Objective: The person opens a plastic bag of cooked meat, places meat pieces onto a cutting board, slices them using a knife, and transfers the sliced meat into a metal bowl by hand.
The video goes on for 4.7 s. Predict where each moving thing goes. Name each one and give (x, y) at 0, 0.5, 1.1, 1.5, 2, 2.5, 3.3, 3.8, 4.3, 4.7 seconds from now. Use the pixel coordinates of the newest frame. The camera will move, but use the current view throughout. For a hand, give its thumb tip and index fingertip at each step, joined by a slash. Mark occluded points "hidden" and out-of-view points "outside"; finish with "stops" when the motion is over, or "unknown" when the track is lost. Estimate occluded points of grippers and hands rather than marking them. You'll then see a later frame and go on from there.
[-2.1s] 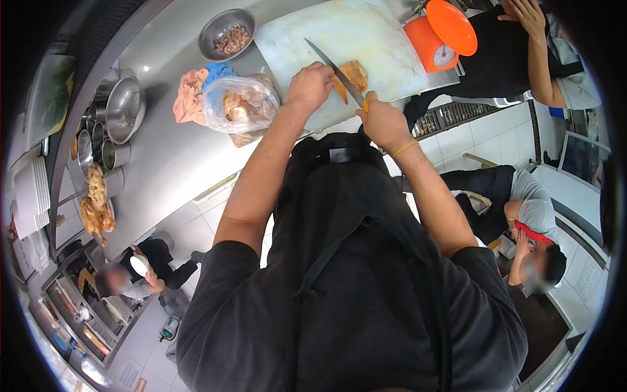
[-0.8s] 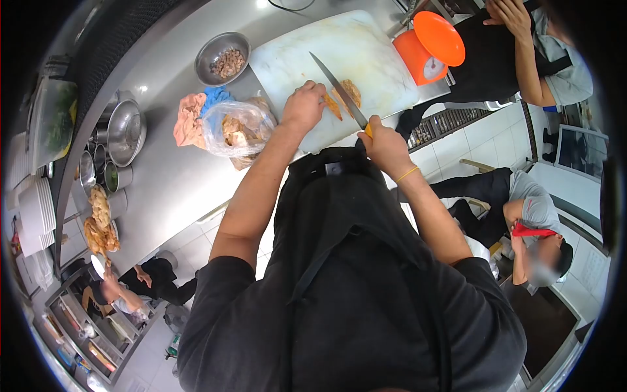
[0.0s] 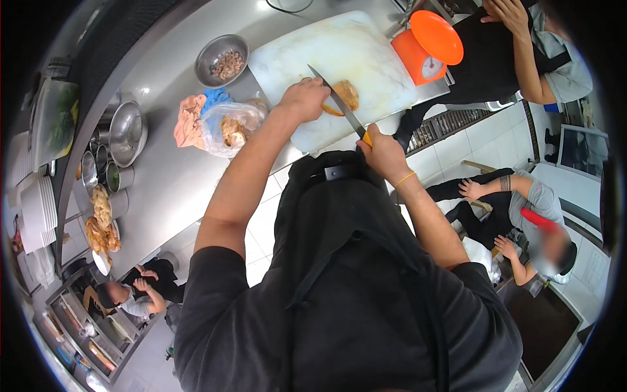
yellow-handled knife: (347, 112) (340, 112) (319, 94) (315, 102) (313, 100) (344, 103) (328, 97) (323, 94) stops
thin strip of cooked meat: (331, 110) (325, 113) (318, 113) (318, 114) (318, 112) (327, 116) (327, 111) (329, 114) (324, 113) (323, 116)
left hand: (315, 105)/(320, 99) (305, 112)/(308, 103) (300, 115)/(298, 106) (312, 109)/(309, 101) (313, 110)/(311, 106) (319, 112)/(325, 100) (323, 117)/(323, 110) (324, 119)/(323, 114) stops
right hand: (359, 143)/(372, 135) (357, 145)/(369, 139) (334, 125)/(347, 118) (334, 132)/(344, 125) (331, 127)/(341, 121) (358, 133)/(370, 125) (344, 124)/(353, 117) (336, 120)/(345, 112) stops

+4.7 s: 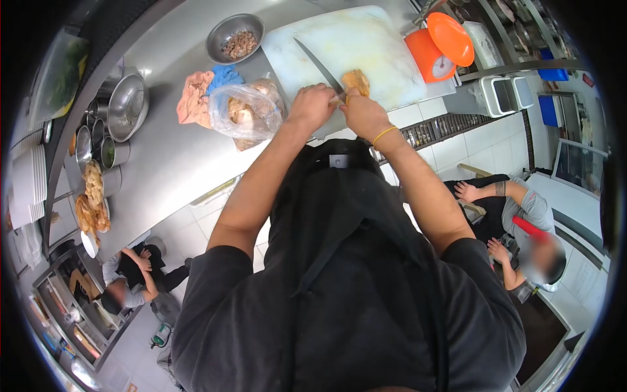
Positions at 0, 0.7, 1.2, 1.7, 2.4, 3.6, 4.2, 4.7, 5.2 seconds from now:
yellow-handled knife: (334, 83) (327, 83) (330, 84) (324, 80) (326, 86) (318, 86) (388, 83) (386, 83) (379, 71)
broad piece of cooked meat: (356, 82) (356, 82) (356, 82) (356, 82) (356, 82) (356, 82) (362, 92) (364, 82) (368, 74)
left hand: (330, 105)/(330, 100) (325, 101)/(323, 95) (323, 103)/(319, 95) (323, 107)/(321, 97) (325, 105)/(323, 98) (320, 107)/(317, 102) (349, 94)/(371, 83) (364, 88)/(366, 70) (371, 79)/(368, 68)
right hand: (344, 108)/(353, 100) (338, 110)/(348, 103) (340, 111)/(351, 102) (335, 107)/(345, 101) (338, 111)/(349, 103) (327, 112)/(338, 105) (389, 108)/(403, 107) (390, 108)/(401, 106) (387, 92)/(397, 90)

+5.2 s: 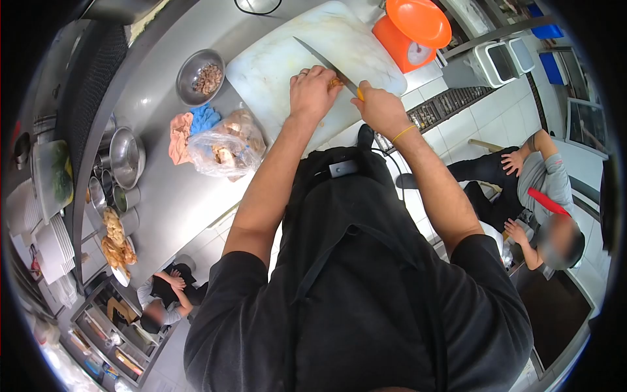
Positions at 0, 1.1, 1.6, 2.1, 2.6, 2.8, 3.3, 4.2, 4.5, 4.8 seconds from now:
yellow-handled knife: (343, 78) (334, 79) (331, 78) (332, 83) (321, 75) (326, 87) (318, 79) (319, 87) (312, 84) (317, 91)
broad piece of cooked meat: (334, 83) (327, 82) (327, 83) (325, 85) stops
left hand: (338, 89)/(332, 77) (325, 95)/(319, 77) (324, 96)/(317, 77) (322, 100)/(313, 79) (322, 101)/(312, 80) (319, 101)/(310, 81) (319, 102)/(310, 83) (313, 100)/(306, 85) (311, 98)/(307, 88) (307, 96)/(305, 88)
right hand: (356, 100)/(367, 94) (349, 104)/(361, 97) (344, 98)/(355, 93) (343, 106)/(355, 99) (334, 97)/(345, 88) (340, 113)/(353, 106) (331, 104)/(343, 96) (330, 111)/(343, 102) stops

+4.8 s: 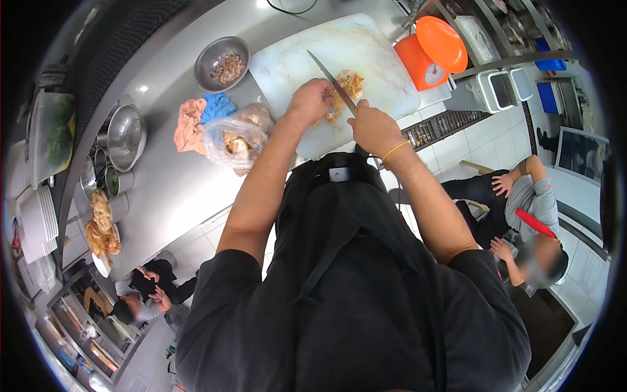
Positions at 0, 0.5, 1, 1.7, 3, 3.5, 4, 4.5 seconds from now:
yellow-handled knife: (344, 96) (342, 98) (338, 97) (369, 87) (350, 127) (333, 124) (268, 90) (273, 65)
broad piece of cooked meat: (345, 91) (344, 91) (344, 92) (343, 92) (341, 99) (328, 99) (251, 56) (231, 71)
left hand: (329, 100)/(328, 92) (325, 101)/(326, 94) (323, 100)/(325, 95) (328, 120)/(321, 111) (352, 101)/(347, 86) (337, 97)/(334, 87) (255, 53)/(248, 44) (205, 52)/(205, 51)
right hand: (351, 120)/(364, 113) (347, 121)/(360, 115) (345, 121)/(357, 113) (381, 114)/(391, 107) (349, 149)/(361, 154) (331, 153)/(343, 154) (274, 118)/(289, 112) (283, 88)/(297, 82)

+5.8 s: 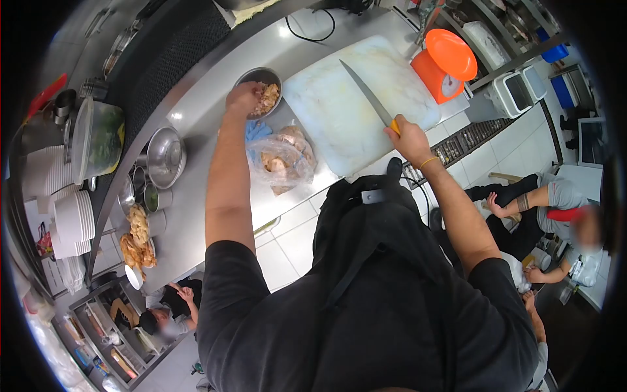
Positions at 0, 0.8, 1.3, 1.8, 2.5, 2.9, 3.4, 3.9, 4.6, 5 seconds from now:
left hand: (255, 100)/(259, 88) (259, 92)/(264, 82) (251, 139)/(250, 133) (279, 180)/(267, 173) (273, 173)/(262, 173) (267, 172)/(259, 172) (266, 168)/(263, 161) (284, 173)/(286, 169) (278, 177)/(281, 162) (283, 180)/(290, 171)

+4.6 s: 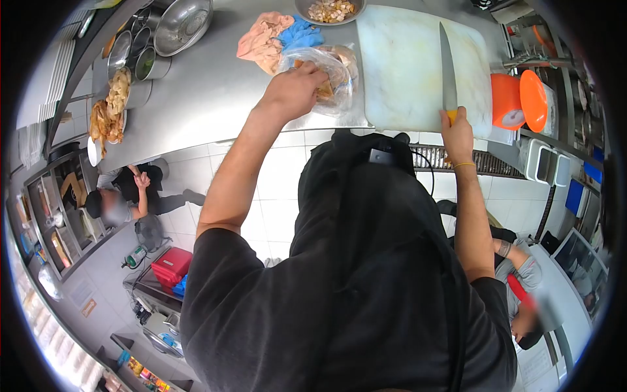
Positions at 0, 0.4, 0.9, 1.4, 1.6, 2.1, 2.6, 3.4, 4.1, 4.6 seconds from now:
yellow-handled knife: (450, 88) (450, 88) (451, 89) (451, 88) (451, 90) (452, 101) (436, 101) (427, 89) (431, 96) (432, 96)
clear plastic bag of meat: (324, 79) (329, 78) (340, 77) stops
oblong golden piece of cooked meat: hidden (323, 96) (319, 84) (319, 67) (355, 65) (424, 94) stops
left hand: (311, 91)/(323, 78) (315, 98)/(326, 92) (312, 86)/(314, 79) (305, 61)/(306, 58) (338, 57)/(342, 54) (404, 89)/(400, 71) (416, 93)/(417, 78) (415, 91)/(418, 80) (413, 94)/(413, 82) (411, 94)/(413, 85)
right hand: (442, 110)/(456, 114) (443, 112)/(455, 115) (443, 113)/(456, 113) (444, 112)/(457, 114) (444, 113)/(457, 114) (447, 126)/(459, 129) (436, 132)/(448, 132) (427, 123)/(438, 125) (436, 131)/(445, 129) (435, 128)/(445, 127)

